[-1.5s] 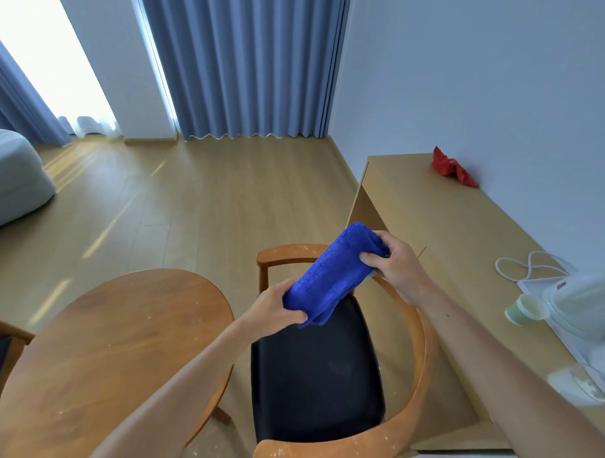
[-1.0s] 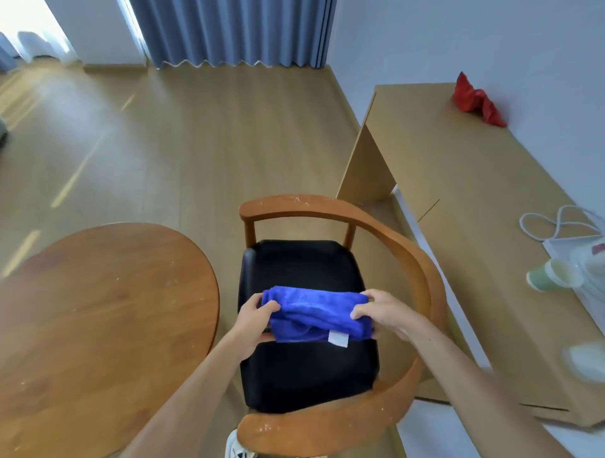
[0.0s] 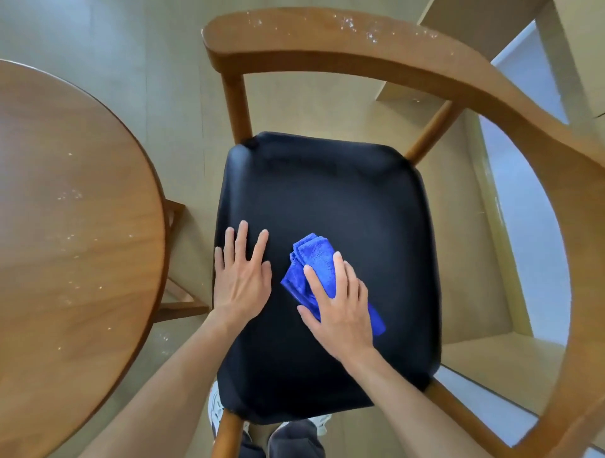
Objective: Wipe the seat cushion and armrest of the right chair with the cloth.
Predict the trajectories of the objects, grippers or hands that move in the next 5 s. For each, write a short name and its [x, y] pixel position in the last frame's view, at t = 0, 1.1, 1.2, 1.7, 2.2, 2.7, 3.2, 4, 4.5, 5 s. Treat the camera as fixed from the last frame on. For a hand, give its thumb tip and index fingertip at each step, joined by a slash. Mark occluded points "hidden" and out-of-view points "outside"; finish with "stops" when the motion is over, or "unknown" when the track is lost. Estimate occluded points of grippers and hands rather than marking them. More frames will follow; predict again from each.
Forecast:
blue cloth: [321, 276] [303, 325] [321, 217] [313, 314] [306, 285] [362, 157] [356, 176] [398, 212] [313, 358] [284, 292]
left hand: [262, 265]/[260, 234] [258, 259]/[261, 233] [258, 259]/[260, 232] [259, 262]/[258, 233] [260, 262]/[258, 234] [262, 261]/[259, 232] [261, 261]/[255, 233] [261, 260]/[254, 231] [260, 261]/[256, 232] [238, 244]/[246, 225]
right hand: [305, 302]/[314, 267] [324, 310]/[296, 316] [333, 224]/[316, 213] [337, 307]/[310, 310] [325, 291]/[298, 284] [352, 175]/[356, 152] [366, 190]/[355, 169] [408, 223]/[394, 199] [337, 348]/[313, 360] [305, 311]/[276, 291]

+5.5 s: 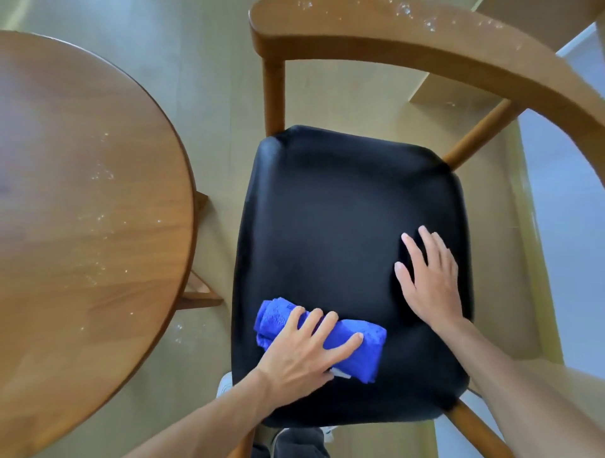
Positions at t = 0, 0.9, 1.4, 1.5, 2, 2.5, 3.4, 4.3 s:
blue cloth: [333, 338] [279, 365] [307, 183] [307, 212] [336, 339] hidden hidden hidden
left hand: [323, 366]/[348, 331] [261, 382]/[286, 355] [302, 205]/[302, 168] [301, 239]/[301, 201] [345, 359]/[326, 261] unknown
right hand: [399, 262]/[406, 239] [403, 262]/[414, 235] [401, 264]/[411, 236] [400, 264]/[409, 238] [423, 349]/[400, 320] unknown

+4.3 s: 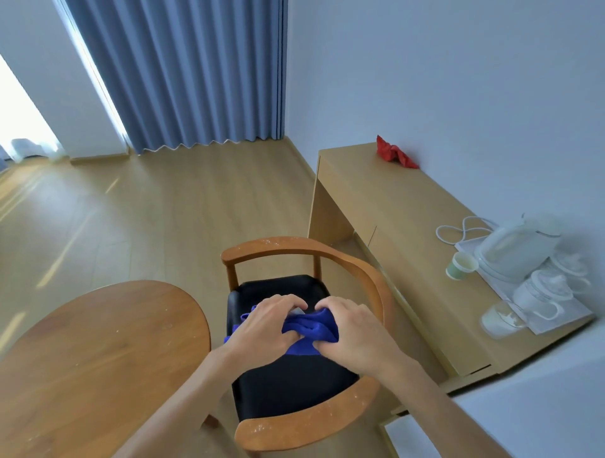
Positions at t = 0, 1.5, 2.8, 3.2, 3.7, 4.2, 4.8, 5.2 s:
blue cloth: [307, 332] [305, 402] [258, 403] [248, 415] [339, 384] [360, 365] [335, 389] [343, 379]
left hand: [301, 325]/[308, 303] [282, 405]/[290, 400] outside/[229, 444] [228, 438]/[219, 431] [264, 405]/[256, 406] [292, 391]/[284, 389] stops
right hand: [309, 339]/[310, 303] [320, 376]/[325, 387] [252, 434]/[265, 391] [243, 433]/[244, 411] [335, 393]/[340, 378] [360, 366]/[361, 353] [340, 400]/[335, 384] [341, 389]/[342, 375]

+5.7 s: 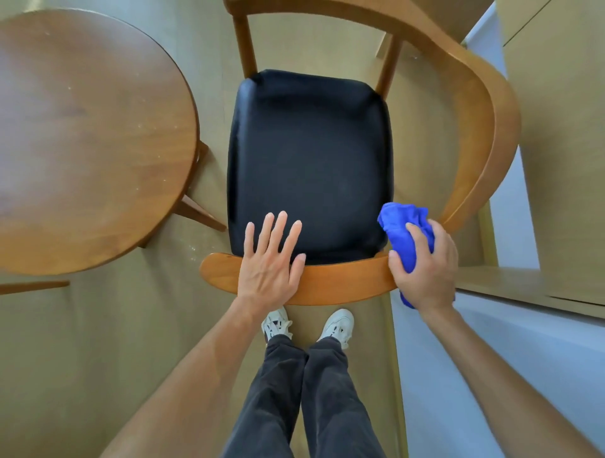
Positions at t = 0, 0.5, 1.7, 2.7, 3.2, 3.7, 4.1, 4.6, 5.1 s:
blue cloth: [405, 238] [374, 251] [325, 256] [481, 162] [517, 132] [481, 50] [508, 63] [434, 17] [434, 16]
left hand: [300, 253]/[293, 225] [298, 257]/[292, 227] [296, 258]/[284, 248] [464, 179]/[478, 154] [499, 139]/[509, 122] [491, 48]/[496, 39] [522, 67]/[512, 71] [452, 25]/[445, 23] [450, 26]/[440, 23]
right hand: [397, 247]/[414, 229] [377, 263]/[383, 238] [315, 280]/[324, 252] [471, 163]/[498, 136] [502, 175]/[552, 154] [484, 105]/[519, 94] [475, 112]/[507, 103] [468, 115]/[502, 103] [427, 51]/[466, 13]

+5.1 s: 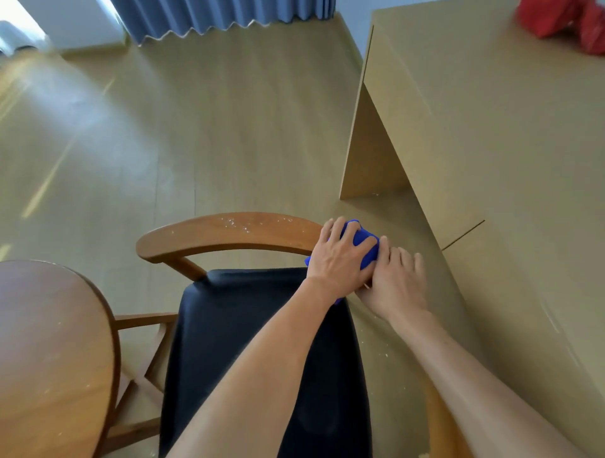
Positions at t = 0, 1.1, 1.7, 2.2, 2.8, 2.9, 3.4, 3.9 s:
blue cloth: [355, 246] [176, 228] [153, 247] [260, 219] [173, 232] [216, 224] [188, 234] [302, 239]
left hand: [373, 259]/[365, 248] [186, 222]/[177, 218] [148, 224]/[145, 220] [267, 216]/[266, 205] [189, 220]/[183, 215] [235, 213]/[230, 208] [196, 218]/[194, 206] [321, 207]/[329, 218]
right hand: [356, 279]/[388, 238] [323, 257]/[343, 249] [324, 258]/[344, 249] [313, 262]/[342, 229] [308, 245]/[342, 229] [307, 245]/[341, 228] [309, 245]/[342, 222] [327, 226]/[344, 207]

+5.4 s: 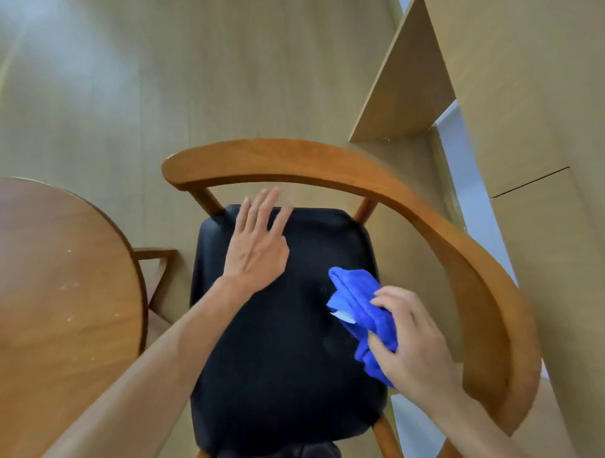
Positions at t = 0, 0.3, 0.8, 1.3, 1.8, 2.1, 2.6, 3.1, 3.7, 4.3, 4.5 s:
blue cloth: [366, 316] [309, 302] [314, 304] [276, 353] [271, 276] [294, 340] [312, 393] [282, 389] outside hidden hidden
left hand: [275, 237]/[282, 205] [244, 319]/[240, 290] [249, 332]/[245, 300] [238, 345]/[245, 305] [221, 341]/[226, 303] [222, 337]/[227, 300] [239, 338]/[234, 305] [235, 333]/[233, 298] outside unknown
right hand: [376, 332]/[374, 301] [300, 341]/[301, 299] [300, 311]/[301, 288] [279, 356]/[256, 340] [279, 284]/[256, 268] [306, 335]/[279, 347] [321, 388]/[301, 409] [296, 405]/[260, 387] outside unknown

